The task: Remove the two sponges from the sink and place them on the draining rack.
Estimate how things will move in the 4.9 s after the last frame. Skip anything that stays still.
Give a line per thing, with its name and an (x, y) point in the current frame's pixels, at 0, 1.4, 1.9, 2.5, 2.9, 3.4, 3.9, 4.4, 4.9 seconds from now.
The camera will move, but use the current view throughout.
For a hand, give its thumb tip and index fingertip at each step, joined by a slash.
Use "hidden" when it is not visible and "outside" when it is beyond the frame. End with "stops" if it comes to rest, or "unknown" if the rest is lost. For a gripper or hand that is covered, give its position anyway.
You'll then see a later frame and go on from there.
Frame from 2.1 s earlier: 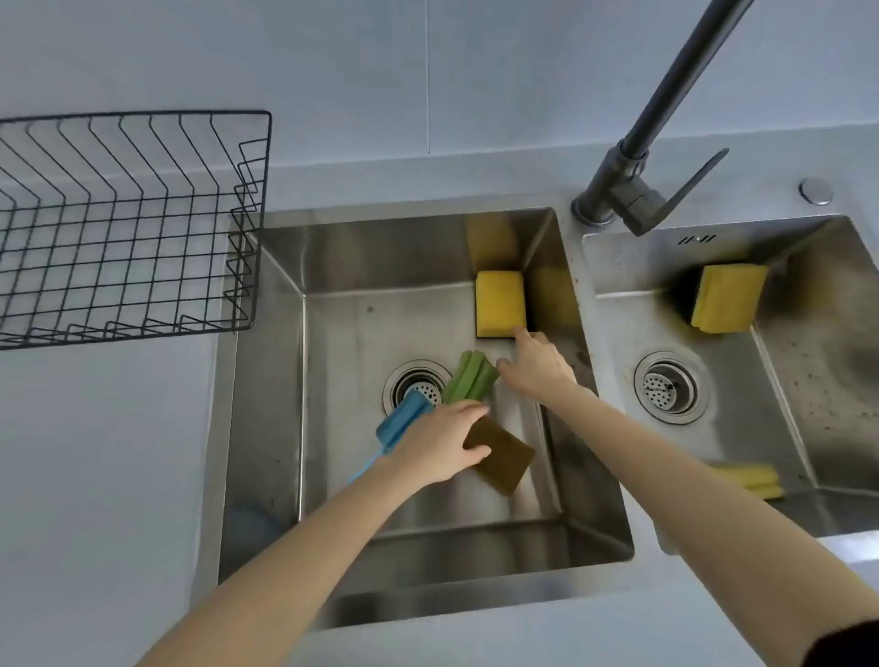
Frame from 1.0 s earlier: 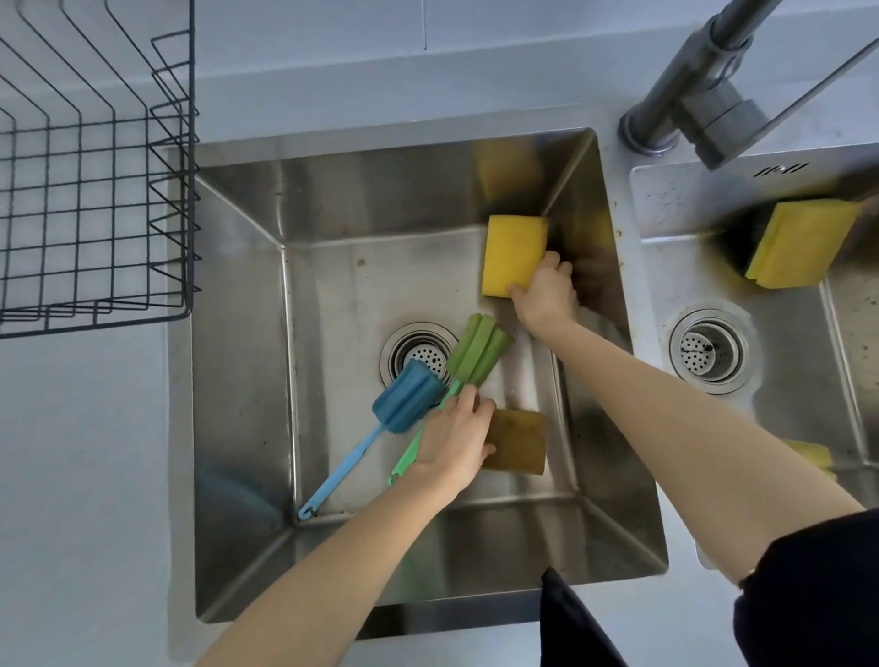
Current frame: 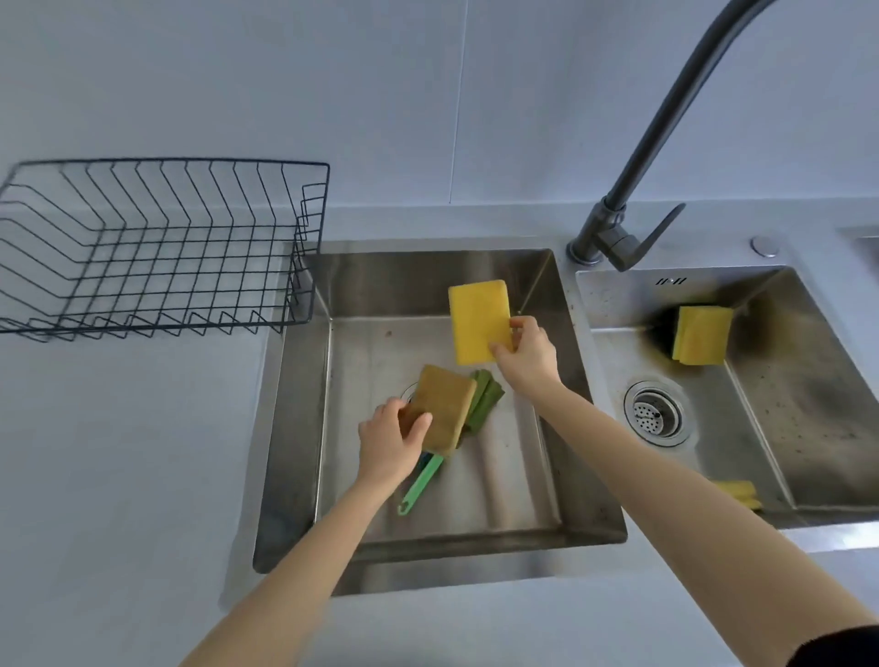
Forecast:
bright yellow sponge: (479, 322) (265, 210) (253, 222) (260, 233) stops
brownish sponge: (439, 408) (139, 282) (122, 254) (125, 242) (149, 221) (208, 236) (221, 238) stops
left hand: (425, 409)/(409, 409) (125, 282)/(118, 294) (109, 259)/(98, 265) (106, 243)/(98, 251) (125, 217)/(116, 227) (196, 227)/(182, 247) (213, 231)/(188, 225) (232, 253)/(209, 209) (228, 256)/(214, 213)
right hand: (493, 341)/(509, 319) (266, 221)/(303, 206) (258, 224)/(278, 208) (262, 271)/(241, 222) (284, 254)/(245, 212) (283, 251)/(262, 217) (275, 252)/(256, 214) stops

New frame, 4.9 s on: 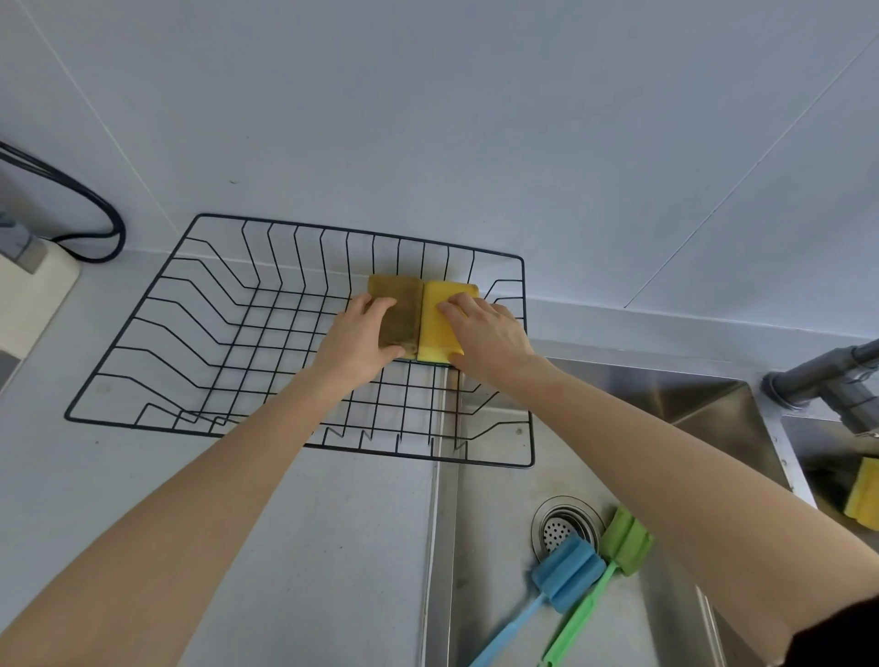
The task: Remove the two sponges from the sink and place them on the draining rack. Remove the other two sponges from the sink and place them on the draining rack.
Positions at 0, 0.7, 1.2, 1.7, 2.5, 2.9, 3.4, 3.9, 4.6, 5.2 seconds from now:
yellow scouring sponge: (865, 494) (865, 494) (865, 494) (865, 494) (865, 494) (865, 494) (865, 494) (875, 490) outside outside
stained yellow and green sponge: hidden hidden hidden outside outside outside outside outside (874, 625) outside
left hand: (402, 345)/(390, 292) (441, 354)/(421, 274) (603, 427)/(590, 315) (874, 558)/(843, 434) outside outside outside outside outside outside
right hand: (451, 351)/(439, 301) (495, 362)/(489, 297) (659, 438)/(662, 347) outside outside outside outside outside outside outside

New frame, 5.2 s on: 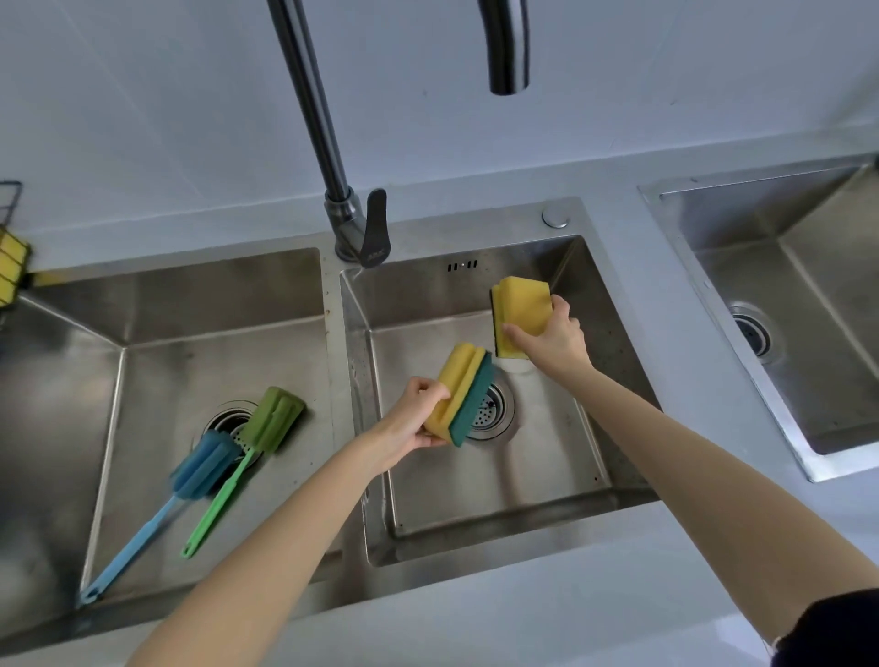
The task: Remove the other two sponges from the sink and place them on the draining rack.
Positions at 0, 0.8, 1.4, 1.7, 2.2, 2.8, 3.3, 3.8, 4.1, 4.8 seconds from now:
yellow scouring sponge: (522, 315) (408, 325) (207, 344) (110, 340) outside outside outside outside outside outside
stained yellow and green sponge: (460, 393) (327, 350) (113, 379) outside outside outside outside outside outside outside
left hand: (455, 389)/(448, 391) (347, 368)/(298, 351) (80, 401)/(73, 391) outside outside outside outside outside outside outside
right hand: (503, 324)/(556, 294) (378, 334)/(440, 287) (195, 358)/(248, 323) (83, 353)/(147, 318) outside outside outside outside outside outside

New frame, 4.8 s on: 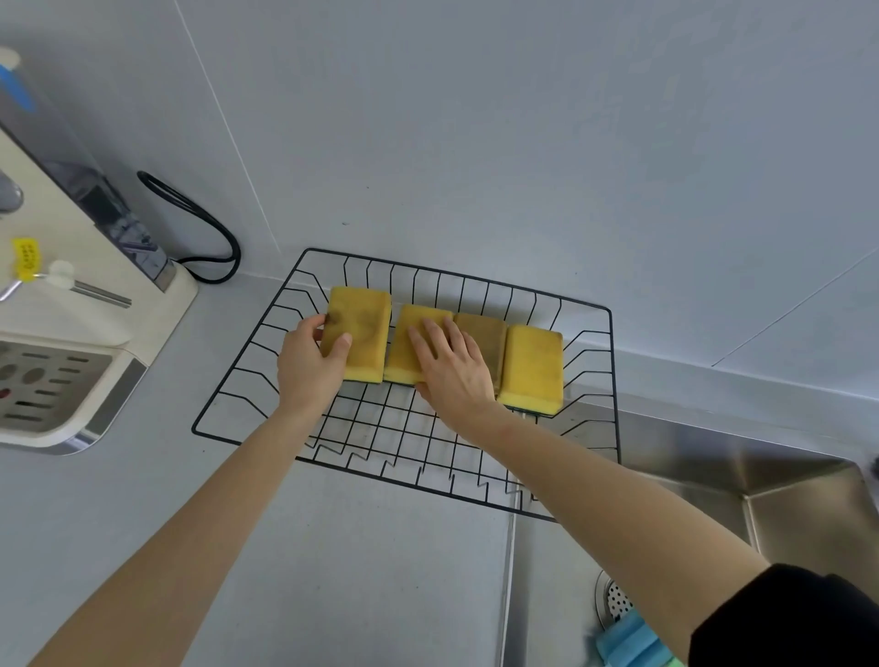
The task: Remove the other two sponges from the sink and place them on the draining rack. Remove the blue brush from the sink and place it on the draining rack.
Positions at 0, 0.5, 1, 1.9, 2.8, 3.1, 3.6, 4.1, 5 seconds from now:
blue sponge brush: (625, 646) (625, 646) (625, 646) (625, 646) (625, 646) (625, 646) (625, 646) outside (651, 640)
left hand: (345, 331)/(323, 313) (365, 331)/(339, 313) (376, 338)/(343, 306) (545, 364)/(515, 301) (783, 663)/(746, 564) outside/(664, 585) outside/(582, 663) outside (638, 666)/(647, 662)
right hand: (420, 374)/(410, 317) (415, 380)/(413, 322) (417, 381)/(413, 319) (593, 413)/(602, 326) (804, 663)/(796, 556) (751, 665)/(738, 569) outside/(648, 594) (648, 663)/(618, 597) outside/(693, 606)

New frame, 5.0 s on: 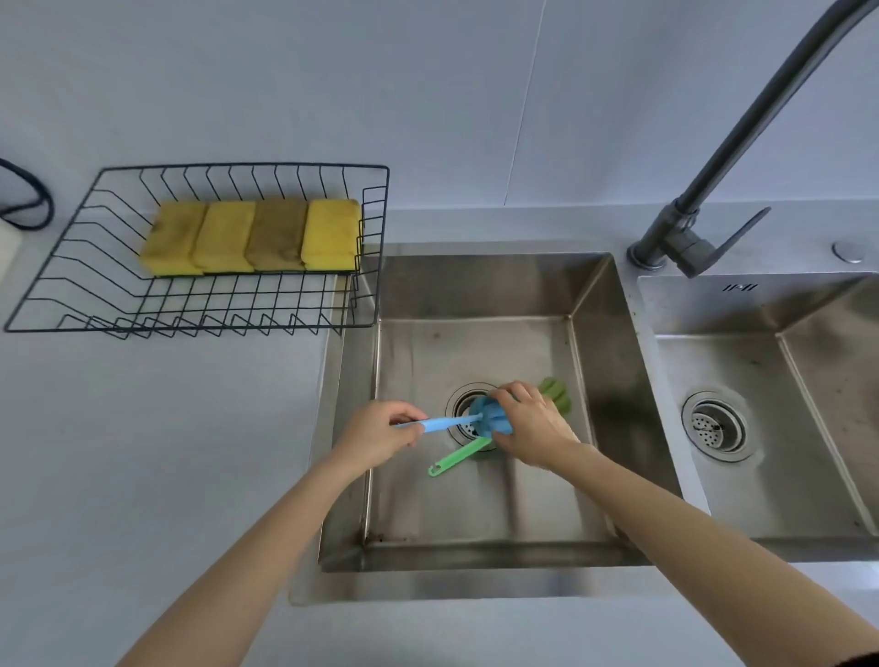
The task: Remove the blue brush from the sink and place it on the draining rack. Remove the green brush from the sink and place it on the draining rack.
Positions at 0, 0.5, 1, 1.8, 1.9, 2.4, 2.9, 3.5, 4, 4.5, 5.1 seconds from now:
blue sponge brush: (460, 421) (474, 398) (477, 373) (417, 315) (407, 299) (367, 243) (368, 253) (365, 250) (359, 254) stops
green sponge brush: (490, 437) (490, 437) (490, 437) (490, 437) (490, 437) (490, 437) (490, 437) (490, 437) (490, 437) (490, 437) (504, 420)
left hand: (419, 425)/(430, 423) (433, 393)/(437, 378) (454, 444)/(441, 386) (359, 358)/(353, 308) (343, 332)/(337, 283) (309, 265)/(302, 233) (314, 275)/(308, 249) (319, 266)/(307, 231) (415, 287)/(420, 254) (467, 374)/(465, 349) (467, 455)/(462, 436)
right hand: (492, 425)/(485, 387) (460, 394)/(454, 389) (494, 347)/(491, 341) (521, 253)/(514, 249) (515, 233)/(509, 229) (458, 196)/(451, 189) (441, 211)/(435, 209) (441, 250)/(453, 236) (503, 319)/(500, 290) (535, 385)/(521, 351) (536, 412)/(512, 381)

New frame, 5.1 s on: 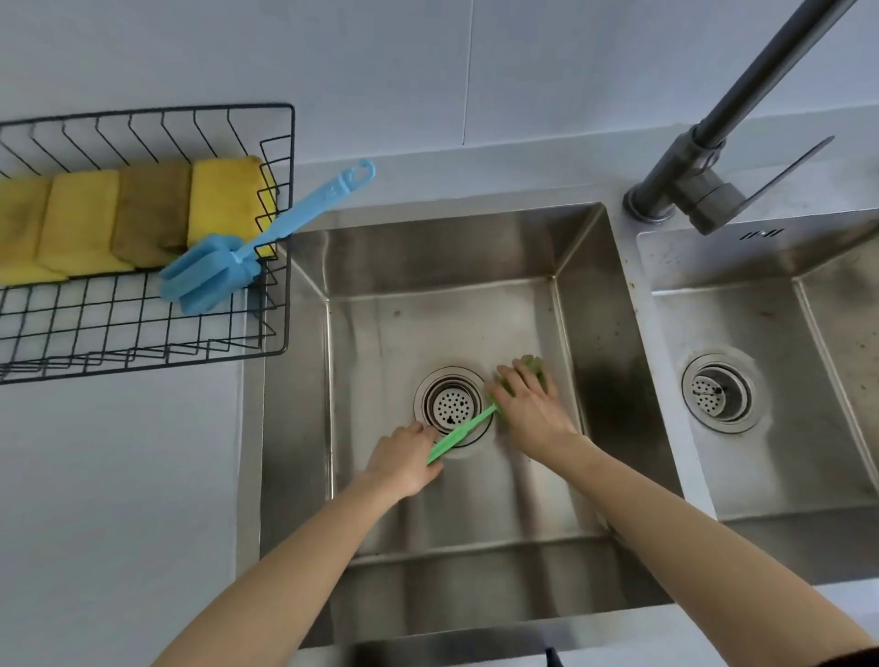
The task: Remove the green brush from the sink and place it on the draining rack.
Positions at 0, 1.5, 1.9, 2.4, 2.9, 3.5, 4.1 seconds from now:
green sponge brush: (479, 418) (443, 408) (428, 432) (383, 396) (223, 284) (238, 267) (263, 290)
left hand: (439, 459)/(434, 432) (418, 404)/(422, 383) (416, 458)/(396, 392) (364, 470)/(336, 390) (149, 365)/(112, 273) (168, 320)/(157, 261) (207, 327)/(205, 278)
right hand: (517, 404)/(487, 367) (433, 410)/(431, 379) (420, 393)/(428, 381) (417, 320)/(411, 330) (414, 147)/(387, 142) (371, 196)/(348, 179) (376, 235)/(369, 225)

